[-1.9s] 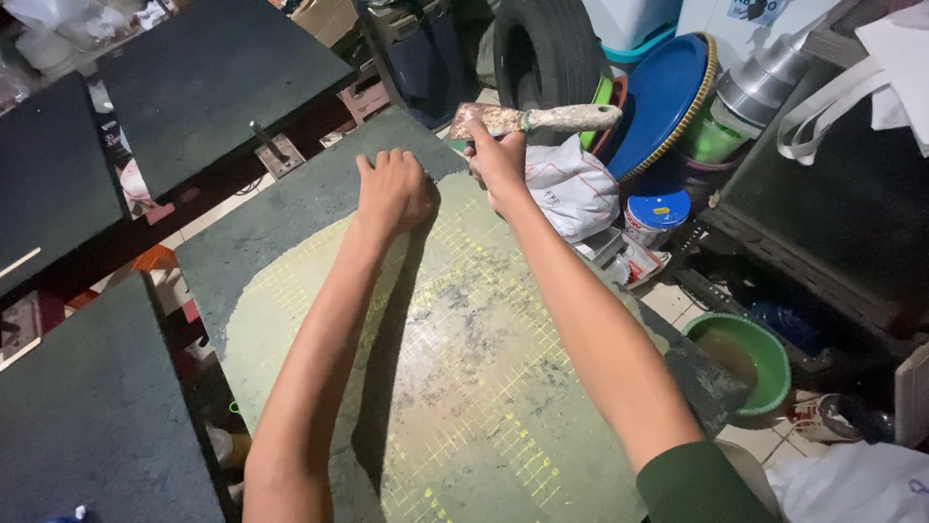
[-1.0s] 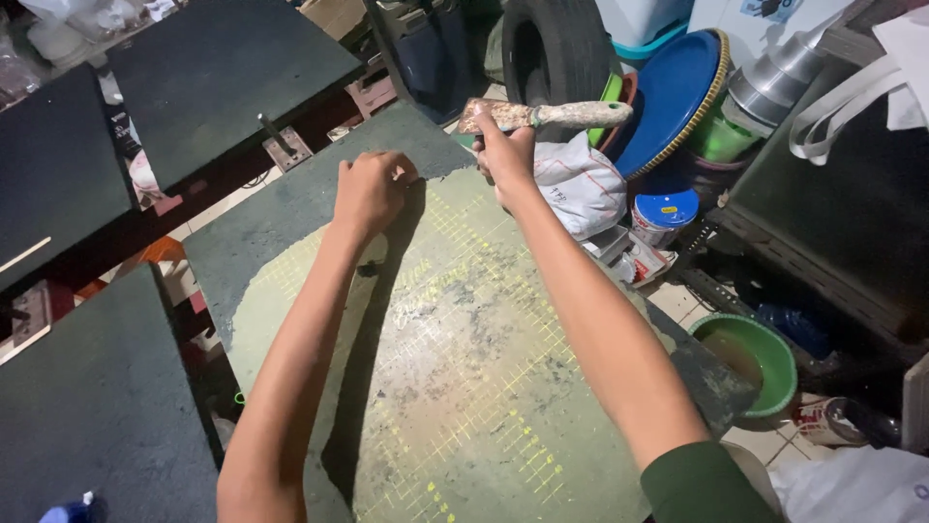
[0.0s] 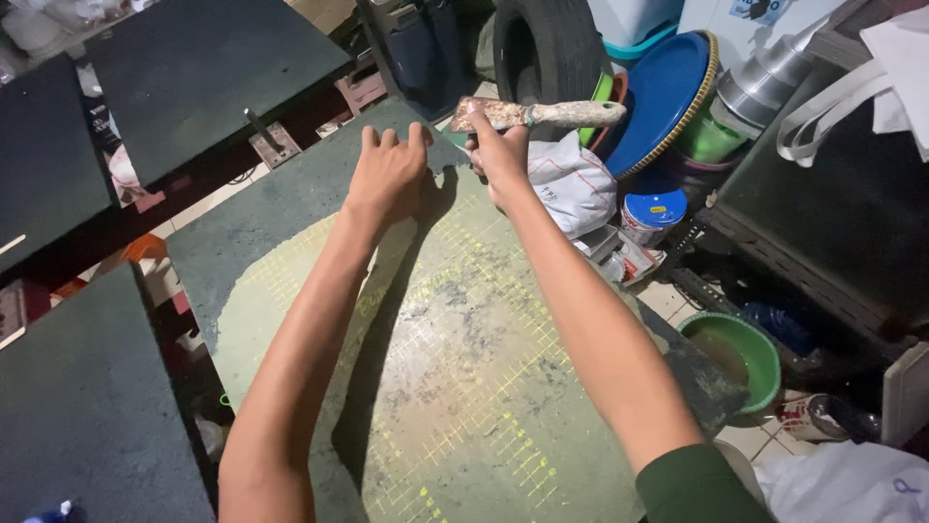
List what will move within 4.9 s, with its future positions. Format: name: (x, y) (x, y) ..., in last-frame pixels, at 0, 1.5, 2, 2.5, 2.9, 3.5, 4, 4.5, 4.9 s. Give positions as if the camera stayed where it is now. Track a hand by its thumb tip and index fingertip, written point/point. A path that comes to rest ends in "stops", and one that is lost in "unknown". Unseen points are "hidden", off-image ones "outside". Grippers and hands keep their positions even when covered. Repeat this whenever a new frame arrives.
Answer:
paint-crusted scraper with a white handle: (534, 113) (531, 111) (532, 113) (531, 112) (529, 115) (508, 109) (470, 113) (475, 109) (466, 110)
left hand: (424, 158)/(419, 153) (420, 167)/(427, 142) (450, 166)/(422, 152) (381, 174)/(376, 147) (345, 213)/(357, 188) (341, 314)/(320, 282) (327, 300)/(308, 279) (335, 299)/(311, 288) (334, 304)/(313, 294)
right hand: (469, 103)/(469, 138) (467, 104)/(485, 126) (468, 104)/(480, 132) (468, 103)/(468, 141) (467, 107)/(469, 135) (447, 115)/(463, 141) (414, 141)/(444, 141) (416, 138)/(442, 146) (423, 141)/(446, 153)

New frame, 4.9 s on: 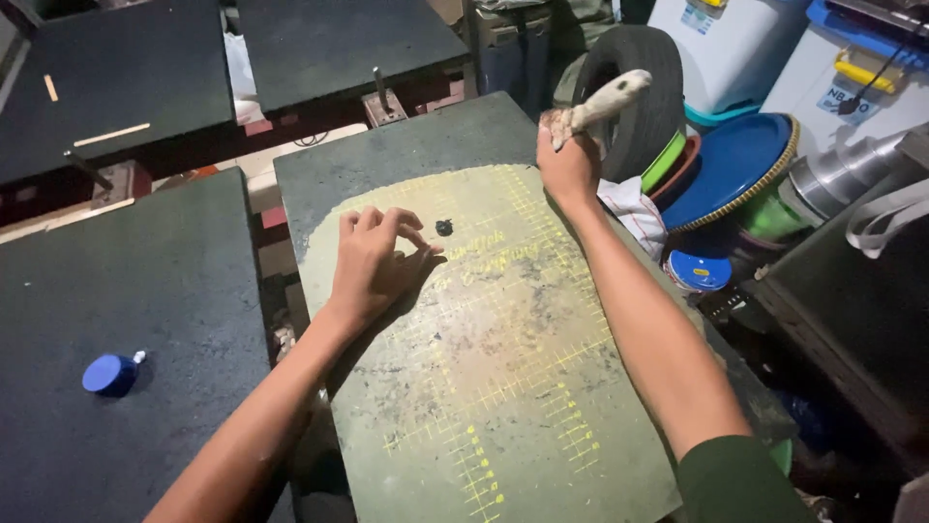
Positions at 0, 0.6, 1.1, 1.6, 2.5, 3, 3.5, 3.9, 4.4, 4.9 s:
paint-crusted scraper with a white handle: (584, 113) (591, 119) (606, 126) (542, 141) (514, 154) (487, 196) (480, 213) (468, 223) (466, 196) (474, 186)
left hand: (430, 247)/(417, 231) (428, 244)/(425, 217) (436, 234)/(435, 216) (450, 236)/(444, 230) (446, 235)/(437, 232) (443, 239)/(444, 230) (440, 233)/(446, 209) (426, 222)/(417, 216) (410, 227)/(407, 202) (412, 228)/(407, 197)
right hand: (538, 131)/(550, 149) (538, 134)/(548, 155) (562, 108)/(549, 153) (512, 122)/(525, 120) (493, 151)/(474, 135) (491, 182)/(481, 181) (482, 186)/(488, 187) (465, 193)/(475, 196) (452, 177)/(465, 183) (455, 174)/(481, 177)

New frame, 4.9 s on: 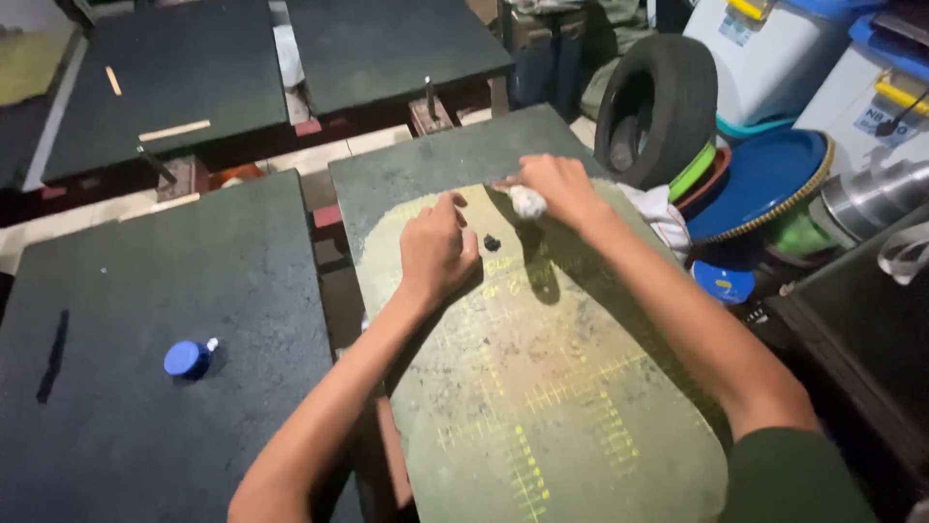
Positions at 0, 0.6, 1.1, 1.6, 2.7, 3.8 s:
paint-crusted scraper with a white handle: (520, 195) (516, 172) (523, 164) (693, 37) (923, 48) (898, 62)
left hand: (465, 235)/(462, 206) (467, 237)/(463, 207) (467, 234)/(469, 208) (478, 186)/(484, 179) (501, 180)/(493, 177) (493, 167)/(494, 166)
right hand: (503, 183)/(527, 186) (526, 187)/(530, 177) (525, 186)/(528, 163) (626, 18)/(623, 81) (793, 28)/(772, 61) (760, 35)/(753, 77)

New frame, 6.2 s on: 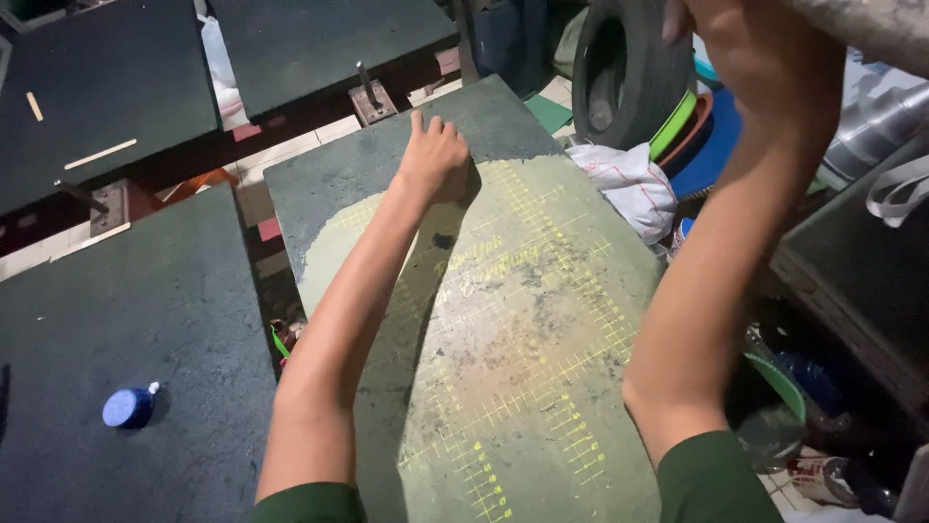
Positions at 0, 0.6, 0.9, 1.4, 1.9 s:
paint-crusted scraper with a white handle: hidden outside outside (636, 27) (607, 50)
left hand: (445, 163)/(451, 154) (436, 171)/(422, 181) (428, 206)/(420, 229) (439, 221)/(428, 227) (457, 231)/(456, 225)

